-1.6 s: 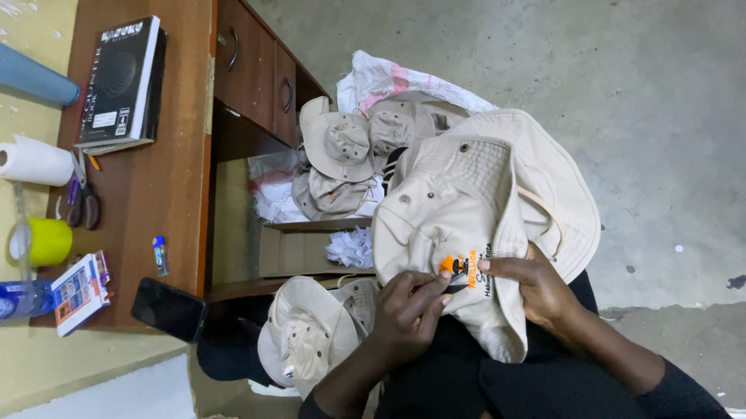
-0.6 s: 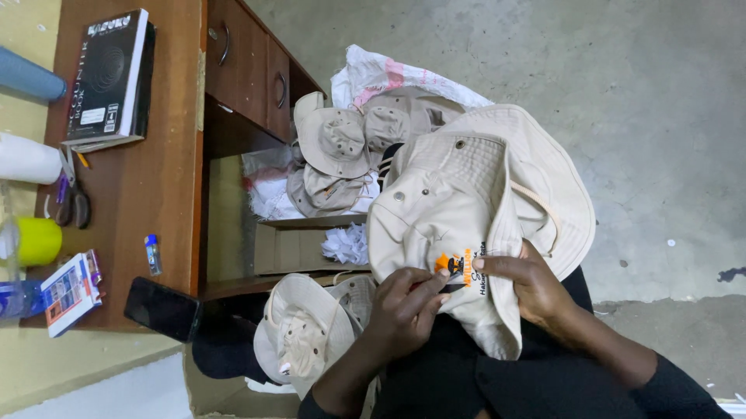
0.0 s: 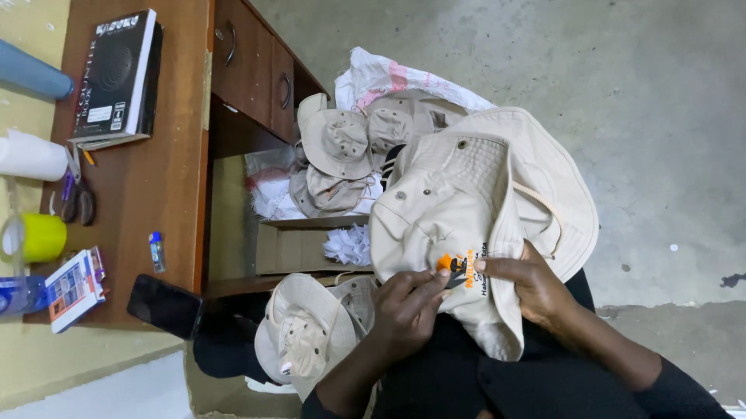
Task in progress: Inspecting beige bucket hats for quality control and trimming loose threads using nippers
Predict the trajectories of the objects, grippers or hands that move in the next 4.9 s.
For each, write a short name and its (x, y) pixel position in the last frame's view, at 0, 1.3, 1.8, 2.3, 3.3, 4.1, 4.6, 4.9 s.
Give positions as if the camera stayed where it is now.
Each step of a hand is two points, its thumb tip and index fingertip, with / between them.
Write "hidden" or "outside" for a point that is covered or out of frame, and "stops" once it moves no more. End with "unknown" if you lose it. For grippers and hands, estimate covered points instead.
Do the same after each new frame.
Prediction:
small black thread nippers: (451, 280) (446, 285) (448, 284) (450, 285) (445, 277) (422, 245) (442, 265) (444, 270)
left hand: (443, 288)/(444, 276) (440, 292)/(442, 271) (441, 290)/(442, 272) (449, 292)/(446, 274) (444, 276)/(448, 271) (432, 253)/(423, 213) (440, 276)/(443, 254) (440, 277)/(445, 256)
right hand: (473, 269)/(457, 243) (477, 274)/(461, 247) (480, 271)/(459, 249) (480, 271)/(465, 267) (471, 272)/(467, 246) (480, 270)/(455, 259) (469, 271)/(452, 243) (471, 265)/(458, 259)

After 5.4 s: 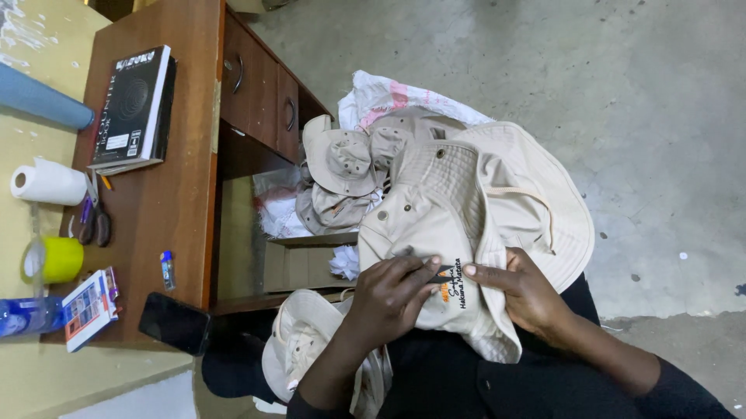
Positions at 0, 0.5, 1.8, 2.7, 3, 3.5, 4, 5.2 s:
small black thread nippers: (438, 276) (440, 284) (441, 274) (438, 275) (439, 276) (440, 275) (440, 268) (451, 296)
left hand: (436, 287)/(439, 262) (439, 288)/(443, 274) (438, 285)/(443, 260) (437, 283)/(437, 271) (436, 282)/(440, 270) (437, 281)/(440, 268) (440, 280)/(441, 263) (449, 303)/(451, 284)
right hand: (463, 274)/(447, 262) (453, 271)/(449, 273) (465, 275)/(447, 261) (451, 284)/(452, 277) (450, 284)/(453, 277) (449, 282)/(451, 278) (451, 284)/(452, 277) (470, 276)/(458, 261)

